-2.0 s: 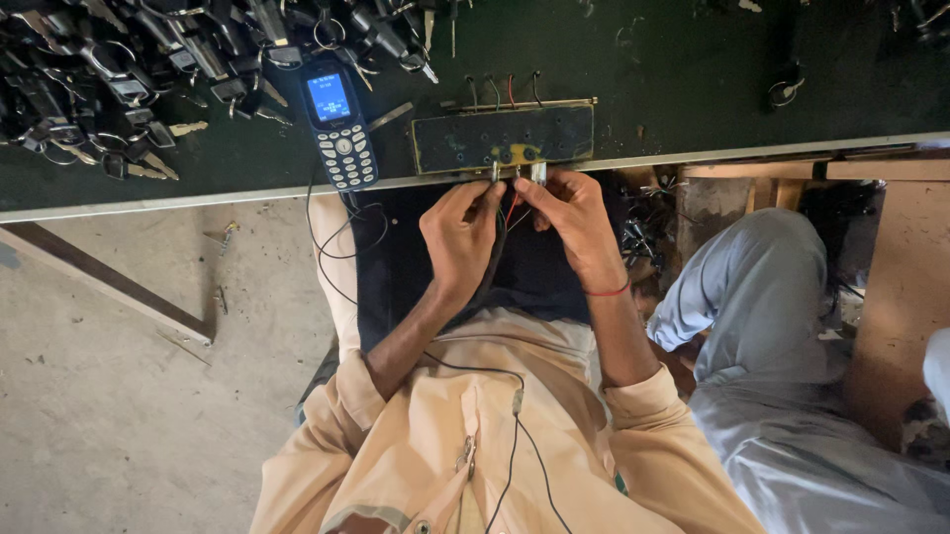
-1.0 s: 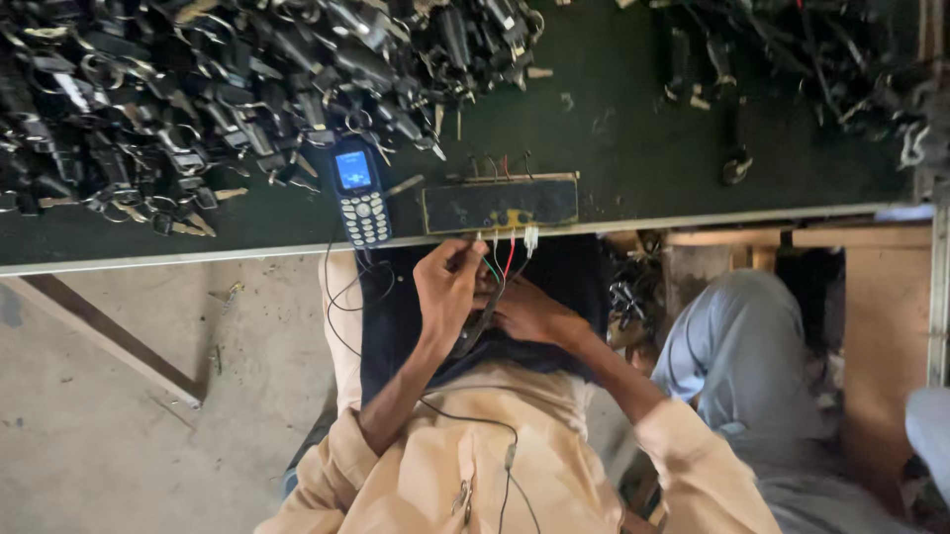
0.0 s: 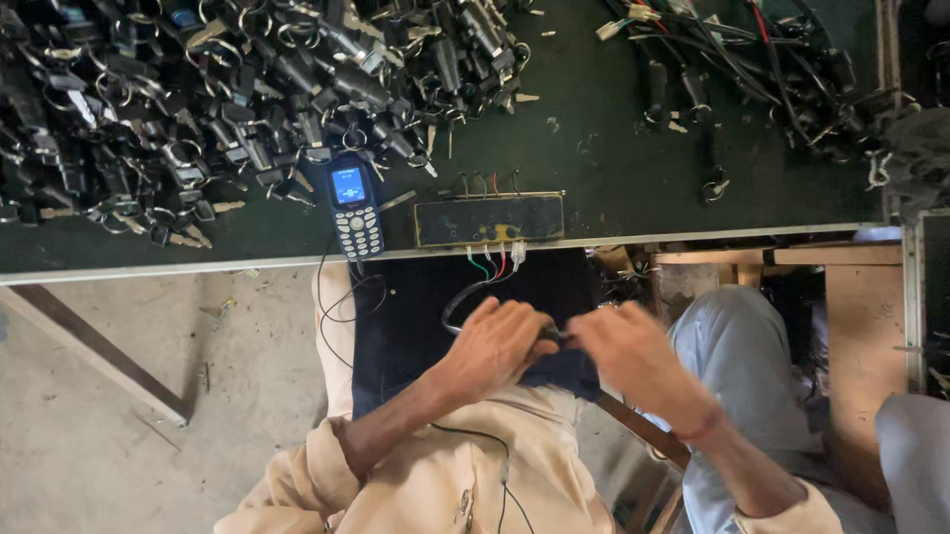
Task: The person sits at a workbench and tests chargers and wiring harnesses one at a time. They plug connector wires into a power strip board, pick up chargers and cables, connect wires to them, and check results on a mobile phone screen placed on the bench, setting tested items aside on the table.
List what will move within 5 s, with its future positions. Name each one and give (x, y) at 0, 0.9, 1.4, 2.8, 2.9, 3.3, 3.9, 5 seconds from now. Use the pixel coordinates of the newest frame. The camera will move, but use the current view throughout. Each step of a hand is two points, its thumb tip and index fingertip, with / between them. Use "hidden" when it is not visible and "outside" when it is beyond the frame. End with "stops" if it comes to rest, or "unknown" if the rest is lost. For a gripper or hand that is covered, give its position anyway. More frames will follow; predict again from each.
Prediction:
black ignition switch with cable: (453, 319) (510, 313) (512, 318) hidden hidden hidden hidden hidden
pair of black-headed keys on a ring: (572, 338) (588, 297) (573, 303) hidden hidden hidden hidden hidden
black ignition switch with cable: (656, 77) (656, 77) (656, 77) (656, 77) (656, 77) (656, 77) (648, 144) (495, 294)
left hand: (547, 347)/(540, 323) (527, 331)/(526, 301) (520, 334)/(519, 305) unknown
right hand: (603, 355)/(583, 333) (567, 302)/(586, 275) (554, 307)/(562, 283) (768, 285)/(760, 282) (742, 280)/(738, 281) (718, 110)/(737, 98) (694, 202)/(678, 211) (539, 307)/(527, 294)

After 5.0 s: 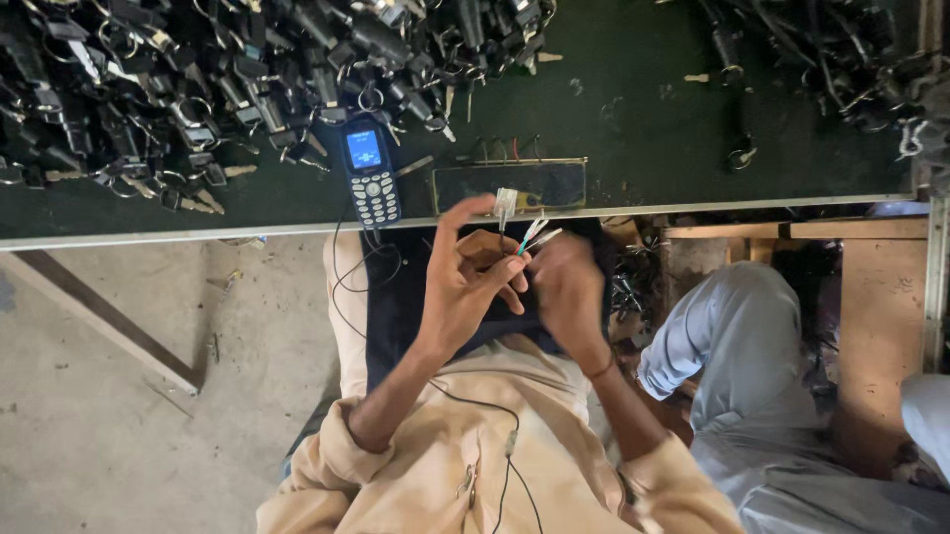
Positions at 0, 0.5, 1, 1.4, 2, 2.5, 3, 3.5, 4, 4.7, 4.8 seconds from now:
black ignition switch with cable: (512, 264) (511, 289) (526, 289) (519, 294) (515, 294) (512, 295) (510, 291) (513, 304) (503, 291) (504, 278) (505, 278)
left hand: (518, 262)/(494, 204) (516, 276)/(509, 227) (525, 292)/(524, 270) (517, 286)/(515, 281) (517, 285)/(517, 269) (507, 278)/(522, 281) (513, 284)/(504, 277) (523, 296)/(518, 279) (510, 256)/(508, 256) (512, 252)/(498, 258) (513, 252)/(498, 256)
right hand: (554, 278)/(541, 265) (529, 363)/(526, 345) (542, 290)/(544, 281) (548, 284)/(540, 261) (554, 269)/(548, 268) (540, 262)/(536, 255) (563, 265)/(544, 265) (539, 264)/(539, 270) (554, 242)/(543, 240) (534, 234)/(536, 265) (533, 228)/(534, 259)

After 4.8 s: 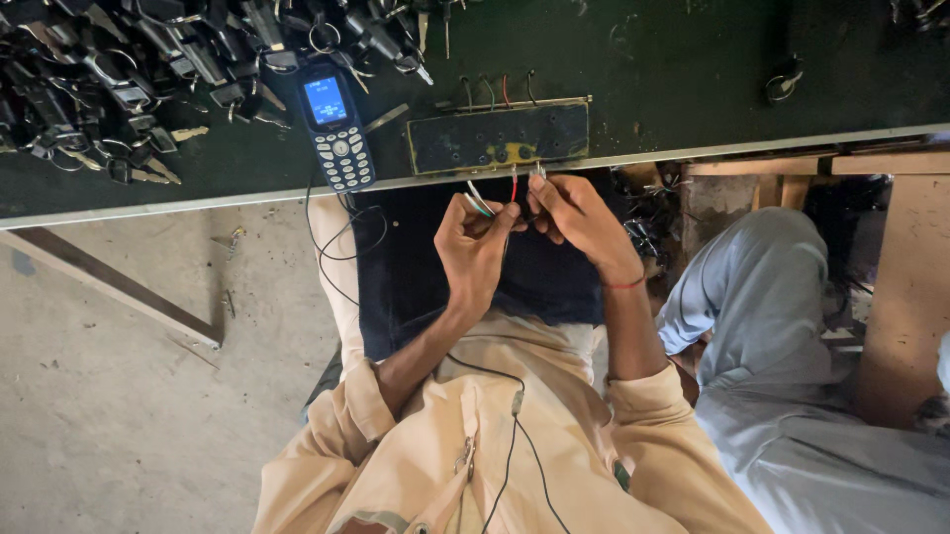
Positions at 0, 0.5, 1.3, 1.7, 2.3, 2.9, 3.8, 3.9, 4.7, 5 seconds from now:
black ignition switch with cable: (503, 237) (504, 242) (496, 241) (513, 265) (501, 259) (494, 260) (481, 254) (492, 285) (496, 244) (495, 245)
left hand: (513, 207)/(497, 213) (510, 208)/(494, 211) (498, 194)/(497, 195) (501, 206)/(495, 212) (502, 191)/(496, 198) (481, 188)/(472, 212) (486, 182)/(499, 196) (487, 178)/(502, 188) (575, 308)/(566, 287) (587, 304)/(576, 279)
right hand: (534, 179)/(537, 214) (534, 180)/(534, 215) (517, 183)/(506, 189) (520, 182)/(511, 186) (521, 181)/(511, 188) (519, 183)/(508, 189) (498, 273)/(485, 246) (561, 298)/(558, 273) (605, 309)/(604, 299) (628, 300)/(624, 288)

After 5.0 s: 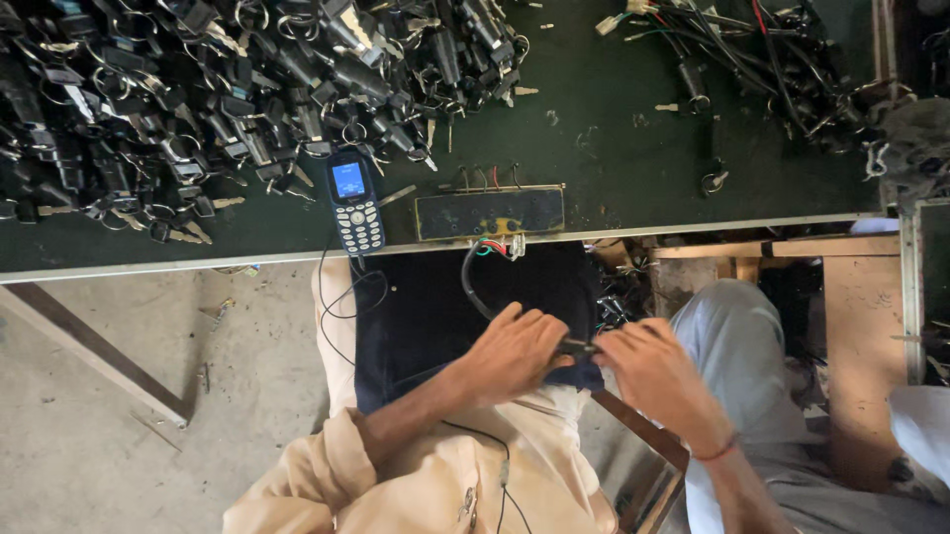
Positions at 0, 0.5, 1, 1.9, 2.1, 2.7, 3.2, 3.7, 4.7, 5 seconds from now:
black ignition switch with cable: (484, 309) (488, 305) (504, 301) (499, 306) (491, 299) (488, 313) (468, 329) (466, 325) (477, 323) (512, 332)
pair of black-headed keys on a ring: (600, 350) (765, 303) (589, 281) (576, 287) (567, 285) (573, 305) (570, 335) (561, 335) (569, 324) (589, 319)
left hand: (569, 363)/(558, 341) (554, 341)/(559, 309) (542, 319)/(542, 288) (540, 320)/(540, 289) (531, 315)/(531, 287) (539, 337)/(537, 305) (550, 363)/(544, 331) (544, 365)/(542, 330) (551, 352)/(544, 316) (551, 362)/(552, 310)
right hand: (607, 361)/(602, 349) (735, 312)/(751, 290) (579, 283)/(573, 274) (567, 292)/(578, 290) (559, 289)/(577, 300) (591, 304)/(581, 290) (516, 256)/(499, 266) (511, 249)/(495, 258) (547, 263)/(529, 268) (576, 325)/(578, 313)

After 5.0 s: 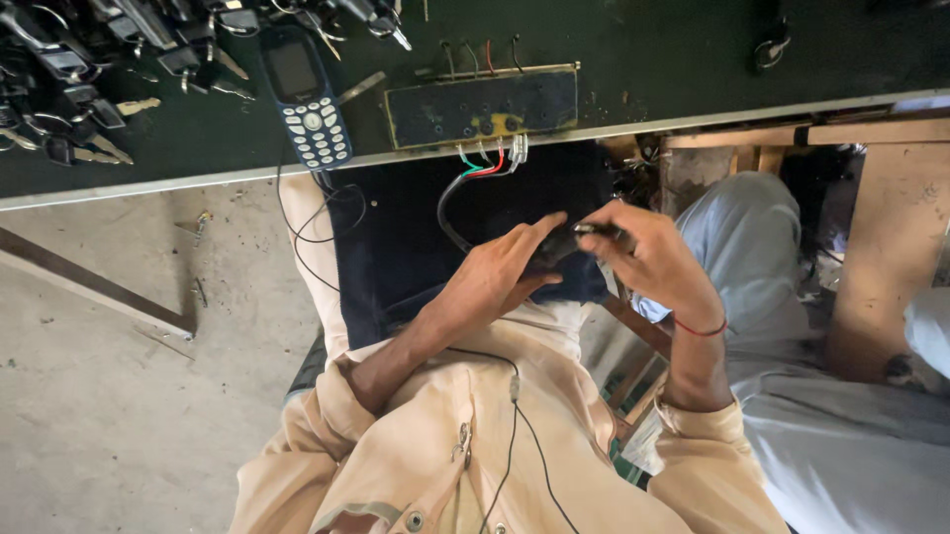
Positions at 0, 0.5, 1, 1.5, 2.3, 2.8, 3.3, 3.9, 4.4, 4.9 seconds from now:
black ignition switch with cable: (512, 249) (544, 246) (544, 244) (514, 244) (500, 239) (499, 257) (499, 261) (499, 261) (672, 475) hidden
pair of black-headed keys on a ring: (598, 231) (607, 212) (608, 217) (610, 226) (595, 220) (583, 215) (588, 233) (548, 246) hidden hidden
left hand: (555, 280)/(557, 224) (548, 260)/(537, 247) (543, 264)/(536, 233) (573, 264)/(564, 230) (546, 248)/(556, 229) (543, 269)/(551, 227) (529, 272)/(544, 246) (526, 270)/(532, 238) (622, 484)/(681, 461) outside
right hand: (584, 240)/(586, 224) (606, 207)/(596, 217) (609, 219)/(606, 223) (600, 232)/(614, 217) (709, 232)/(716, 209) (586, 239)/(542, 219) (566, 251)/(536, 245) (527, 255)/(500, 242) (841, 265)/(832, 248) (746, 191)/(722, 179)

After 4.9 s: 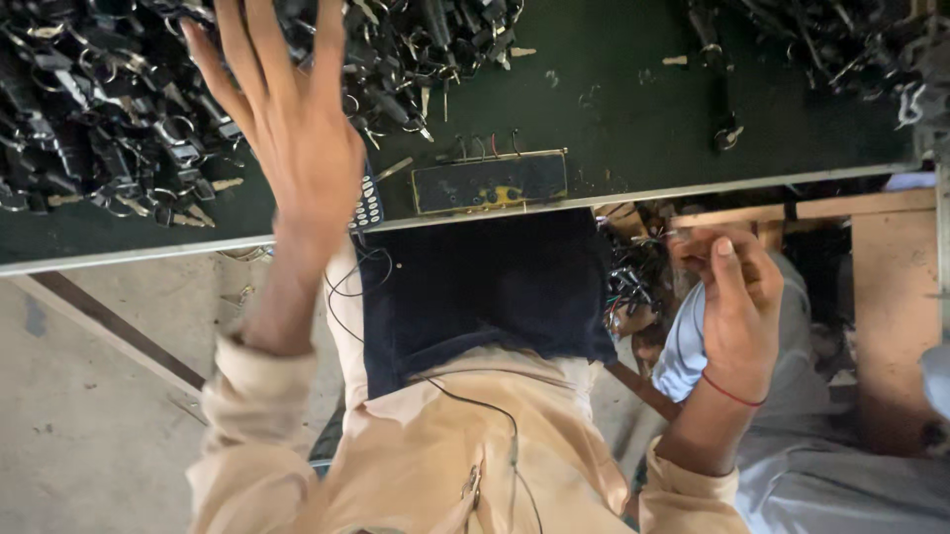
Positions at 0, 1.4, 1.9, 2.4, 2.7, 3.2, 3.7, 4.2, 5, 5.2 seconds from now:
black ignition switch with cable: (721, 96) (726, 90) (724, 92) (563, 262) (535, 227) (465, 262) (492, 281) (499, 234) (403, 224) (444, 224)
pair of black-headed keys on a ring: (727, 136) (736, 148) hidden hidden hidden hidden hidden hidden (655, 270) (670, 310)
left hand: (310, 89)/outside (214, 79)/(195, 26) (515, 313)/(529, 298) (555, 223)/(577, 198) (564, 280)/(577, 264) (455, 228)/(483, 199) (476, 225)/(513, 172) (543, 301)/(545, 274) (432, 262)/(456, 244) (432, 255)/(471, 237)
right hand: (724, 247)/(703, 239) (745, 124)/(744, 117) (712, 138)/(730, 133) (544, 311)/(556, 282) (554, 302)/(568, 271) (497, 318)/(504, 292) (503, 327)/(506, 309) (537, 328)/(521, 317) (640, 285)/(641, 271) (645, 315)/(647, 286)

